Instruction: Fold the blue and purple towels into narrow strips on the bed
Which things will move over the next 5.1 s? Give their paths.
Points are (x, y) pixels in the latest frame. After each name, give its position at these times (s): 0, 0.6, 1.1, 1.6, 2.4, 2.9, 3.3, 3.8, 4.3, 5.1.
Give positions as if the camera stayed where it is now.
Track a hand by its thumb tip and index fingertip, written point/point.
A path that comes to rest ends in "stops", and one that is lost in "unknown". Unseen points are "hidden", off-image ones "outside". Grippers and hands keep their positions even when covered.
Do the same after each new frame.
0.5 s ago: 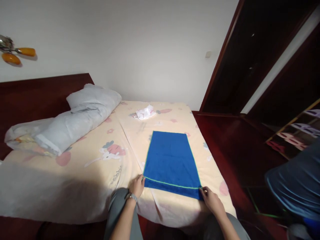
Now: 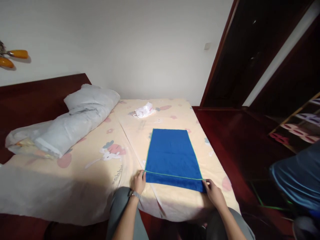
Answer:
left hand: (145, 173)/(145, 173) (145, 185)/(150, 178) (147, 171)/(147, 173) (146, 166)/(146, 166) (146, 172)/(145, 171) (144, 176)/(148, 174) (147, 163)/(147, 164) (148, 163)/(145, 171) (146, 176)/(149, 171) (149, 160)/(147, 159)
right hand: (202, 180)/(203, 183) (202, 190)/(199, 183) (202, 178)/(200, 179) (201, 170)/(200, 171) (202, 179)/(204, 178) (202, 185)/(200, 181) (200, 169)/(199, 171) (198, 169)/(201, 169) (202, 186)/(199, 178) (197, 163)/(198, 165)

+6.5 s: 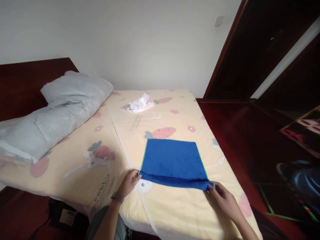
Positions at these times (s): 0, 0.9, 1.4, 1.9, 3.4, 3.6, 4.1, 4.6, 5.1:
left hand: (140, 175)/(141, 176) (142, 168)/(138, 175) (140, 174)/(145, 167) (142, 160)/(140, 167) (144, 161)/(144, 160) (144, 159)/(143, 158) (145, 159)/(141, 166) (143, 174)/(146, 167) (141, 155)/(142, 155)
right hand: (210, 186)/(208, 183) (205, 177)/(208, 174) (203, 179)/(202, 172) (205, 168)/(205, 169) (205, 169)/(206, 169) (205, 168)/(206, 169) (203, 166)/(206, 166) (205, 185)/(202, 175) (205, 165)/(205, 164)

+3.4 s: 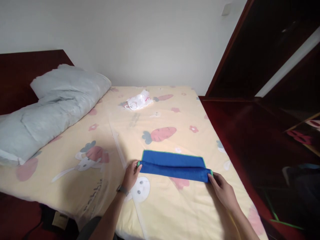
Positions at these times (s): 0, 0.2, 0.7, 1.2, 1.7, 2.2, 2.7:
blue towel with green trim: (174, 166) (174, 167) (174, 167) (174, 176) (174, 166) (174, 164) (175, 175)
left hand: (140, 166)/(141, 163) (140, 163)/(139, 162) (142, 163)/(137, 171) (138, 180)/(142, 172) (137, 158)/(139, 158) (143, 160)/(142, 162) (143, 163)/(139, 160)
right hand: (209, 176)/(209, 175) (208, 175)/(209, 175) (207, 173)/(209, 171) (208, 195)/(206, 182) (209, 171)/(208, 170) (203, 170)/(203, 171) unknown

